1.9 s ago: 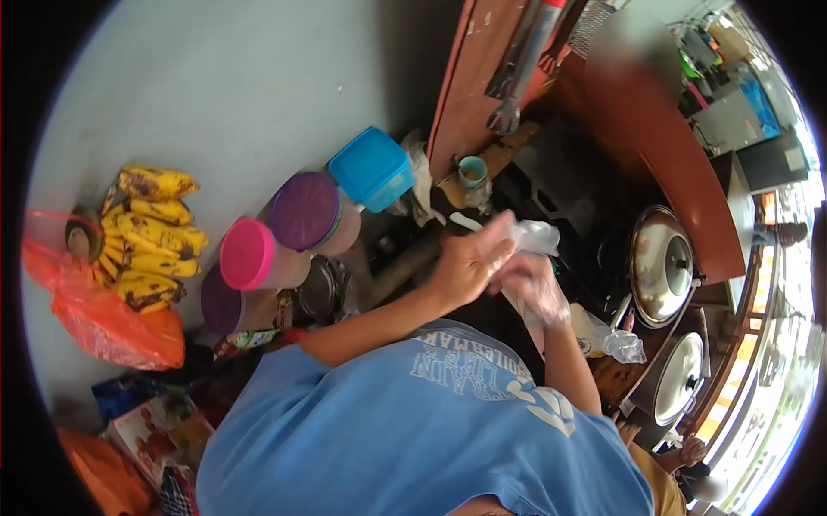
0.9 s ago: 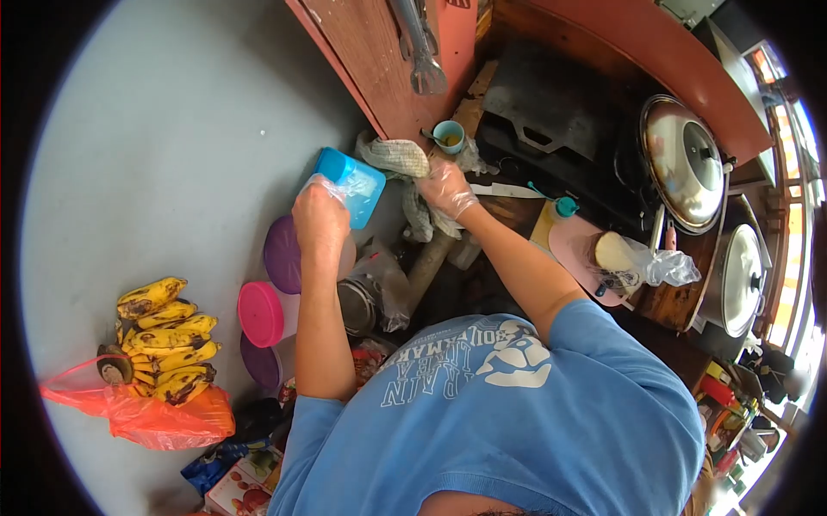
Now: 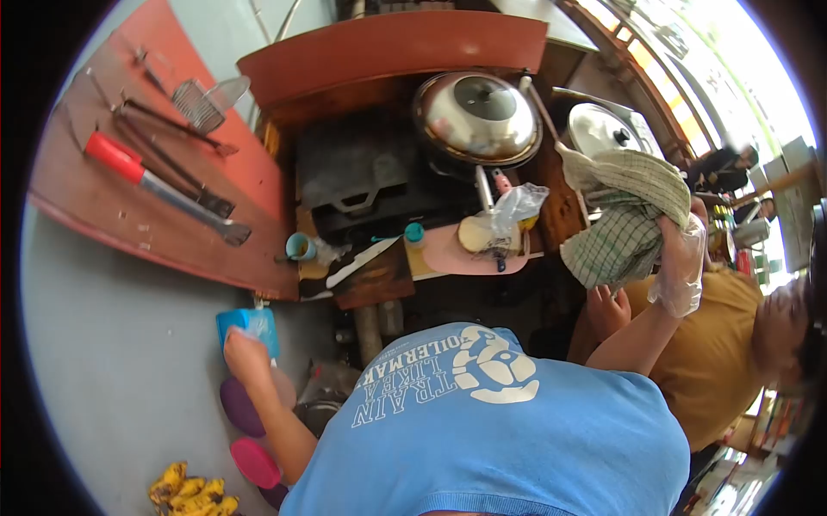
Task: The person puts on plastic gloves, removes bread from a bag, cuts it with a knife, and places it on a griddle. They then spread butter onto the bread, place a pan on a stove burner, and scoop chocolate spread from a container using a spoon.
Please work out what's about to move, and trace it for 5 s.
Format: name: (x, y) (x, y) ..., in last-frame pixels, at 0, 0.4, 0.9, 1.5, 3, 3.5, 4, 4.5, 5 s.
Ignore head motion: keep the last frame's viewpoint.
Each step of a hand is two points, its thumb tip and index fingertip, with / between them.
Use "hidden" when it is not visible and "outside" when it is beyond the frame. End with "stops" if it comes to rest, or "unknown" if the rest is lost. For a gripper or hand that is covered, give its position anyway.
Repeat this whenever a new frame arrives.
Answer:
checkered kitchen cloth: (623, 213) (647, 251) (659, 193) (721, 157) stops
left hand: (244, 331)/(243, 334) (240, 333)/(240, 333) (248, 333)/(234, 336) (261, 323)/(238, 310) (403, 188)/(453, 178) (408, 188)/(430, 170) (397, 135)/(399, 95) (373, 43)/(409, 10) (394, 51)/(423, 2)
right hand: (659, 213)/(658, 202) (672, 235)/(670, 238) (650, 176)/(647, 177) (539, 128)/(543, 132) (503, 218)/(514, 223) (422, 244)/(423, 236) (421, 239)/(424, 238) (406, 218)/(403, 222) (415, 232)/(417, 235)

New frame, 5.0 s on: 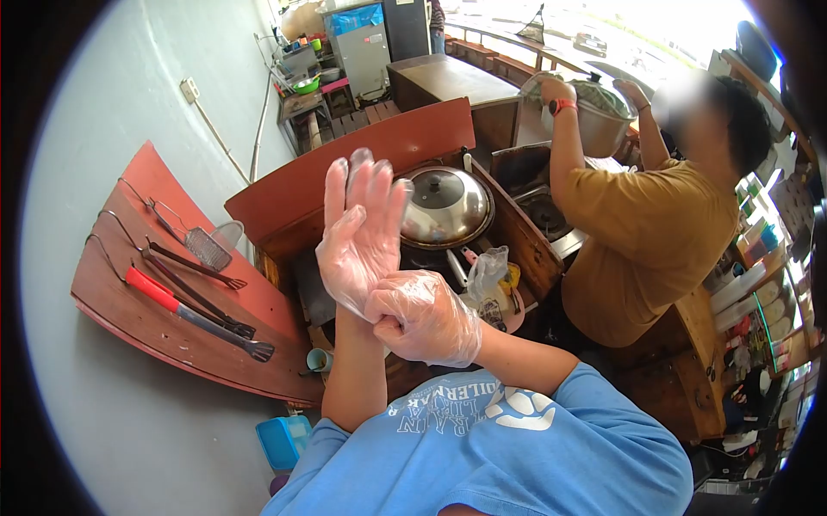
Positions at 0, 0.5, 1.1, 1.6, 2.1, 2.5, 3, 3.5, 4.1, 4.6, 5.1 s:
bottle with teal cap: (415, 324) (415, 324) (415, 324) (415, 324) (415, 324) (415, 324) (419, 324) (386, 346) (327, 378) (323, 384) (320, 375)
left hand: (334, 201)/(343, 156) (315, 226)/(374, 166) (372, 310)/(445, 298) (405, 336)/(488, 341) (407, 369)/(447, 368) (410, 354)/(400, 344) (421, 322)/(417, 312) (387, 344)/(383, 337) (330, 373)/(321, 368) (327, 379)/(315, 373) (321, 369)/(311, 363)
right hand: (386, 311)/(386, 312) (411, 338)/(406, 336) (426, 286)/(406, 288) (393, 295)/(387, 305) (466, 345)/(475, 341) (488, 293)/(501, 259) (485, 296)/(491, 279) (482, 288)/(484, 274) (447, 351)/(464, 353) (328, 368)/(329, 363) (321, 361)/(324, 360)

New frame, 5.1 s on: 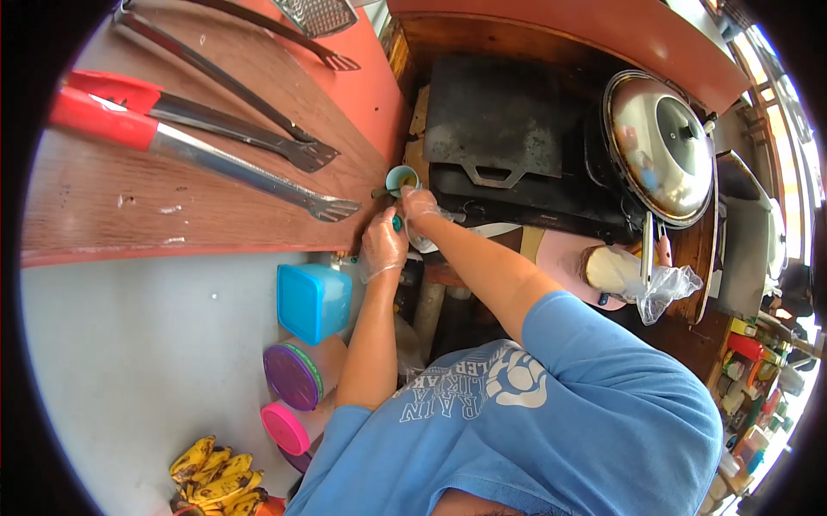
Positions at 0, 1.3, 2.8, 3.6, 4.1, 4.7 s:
plastic bag of bread: (631, 277) (643, 289) (637, 300) (619, 282) (612, 282) (628, 288)
left hand: (403, 223)/(394, 207) (656, 297)/(654, 286) (665, 303)/(652, 289) (640, 289)/(645, 277) (630, 304)/(641, 292) (630, 364)/(640, 355)
right hand: (404, 197)/(407, 196) (694, 307)/(679, 330) (686, 341)/(686, 333) (618, 336)/(613, 325) (595, 321)/(593, 311) (601, 362)/(587, 344)

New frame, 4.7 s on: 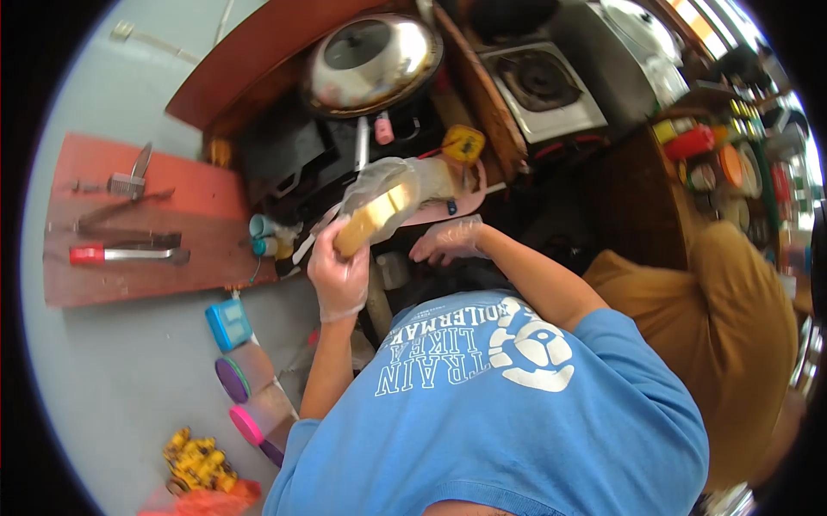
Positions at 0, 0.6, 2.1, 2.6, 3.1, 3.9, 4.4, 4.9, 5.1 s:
thick bread slice: (373, 218) (358, 249) (264, 150) (259, 156) (264, 148) (270, 149) stops
white-handled knife: (315, 233) (315, 233) (245, 142) (257, 172) (255, 152) (256, 151) (262, 154) (268, 157) (269, 157)
left hand: (361, 238)/(344, 223) (309, 262)/(299, 249) (251, 160)/(252, 159) (259, 180)/(262, 186) (257, 167)/(258, 164) (254, 167)/(259, 163) (260, 173)/(263, 168) (269, 181)/(266, 171) (270, 179)/(267, 170)
right hand: (420, 259)/(416, 253) (347, 242)/(347, 248) (263, 145)/(271, 142) (262, 149)/(267, 145) (262, 137)/(268, 136) (270, 136)/(275, 136) (272, 135)/(275, 135) (274, 133)/(280, 133) (276, 134)/(282, 132)

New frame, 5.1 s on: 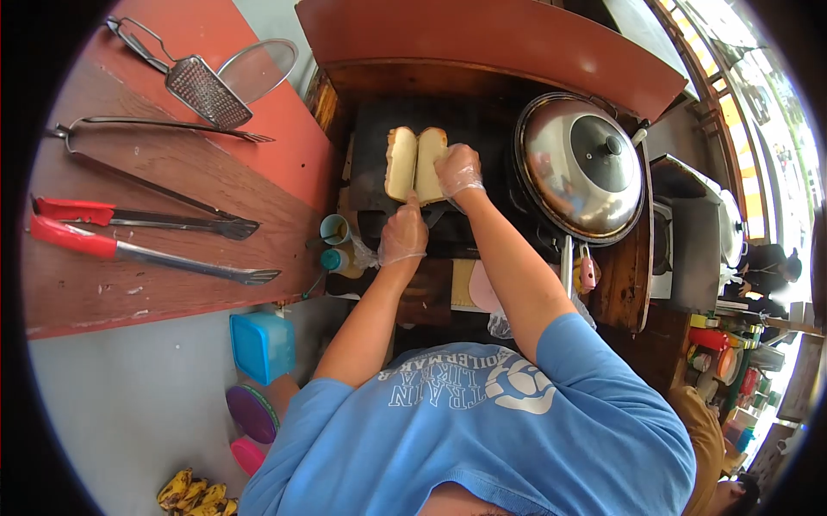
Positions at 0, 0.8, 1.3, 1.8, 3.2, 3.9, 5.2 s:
plastic bag of bread: (503, 325) (503, 325) (559, 314) (571, 329) (678, 411) (712, 221) (612, 437)
white-handled knife: (415, 174) (436, 282) (463, 311) stops
left hand: (415, 211)/(410, 193) (423, 302)/(421, 282) (544, 337)/(550, 327) (551, 346)/(556, 340) (715, 384)/(746, 377) (717, 264)/(725, 242) (655, 412)/(657, 402)
right hand: (442, 156)/(446, 155) (500, 410)/(499, 396) (562, 345)/(571, 330) (566, 338)/(588, 319) (706, 396)/(711, 378) (794, 303)/(780, 292) (649, 432)/(650, 410)

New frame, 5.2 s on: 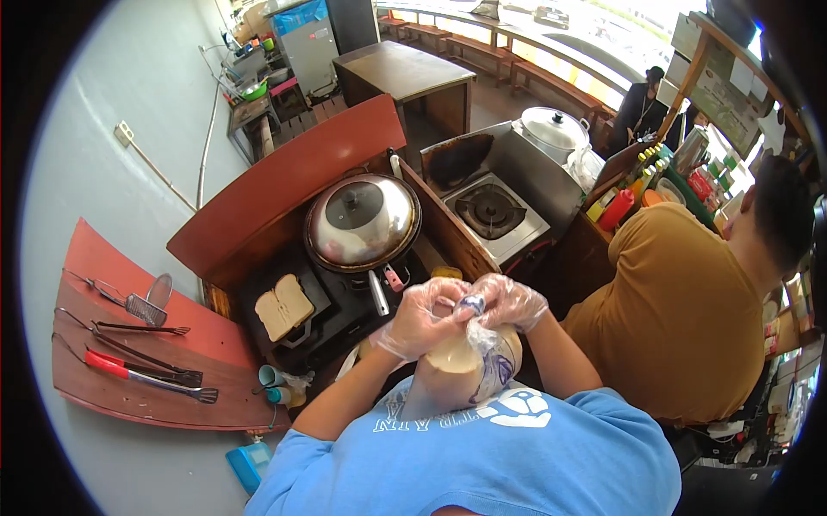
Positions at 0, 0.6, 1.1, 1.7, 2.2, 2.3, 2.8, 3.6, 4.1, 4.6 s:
plastic bag of bread: (468, 361) (464, 361) (481, 361) (506, 358) (538, 354) (543, 355) (543, 351) (524, 334) (514, 343) (500, 353)
red basting brush: hidden hidden hidden hidden (443, 280) (443, 280) (440, 283) (435, 292) (384, 342) (272, 303)
left hand: (468, 310)/(464, 303) (461, 318)/(465, 314) (478, 302)/(479, 308) (509, 285)/(508, 290) (446, 299)/(444, 295) (437, 292)/(435, 287) (429, 287)/(428, 290) (430, 297)/(430, 299) (380, 353)/(385, 353) (266, 316)/(267, 315)
right hand: (480, 327)/(459, 313) (464, 301)/(474, 297) (478, 309)/(495, 305) (505, 315)/(505, 305) (549, 315)/(542, 314) (554, 314)/(548, 314) (561, 311)/(552, 313) (553, 322)/(551, 316) (539, 332)/(537, 333) (518, 344)/(521, 343)

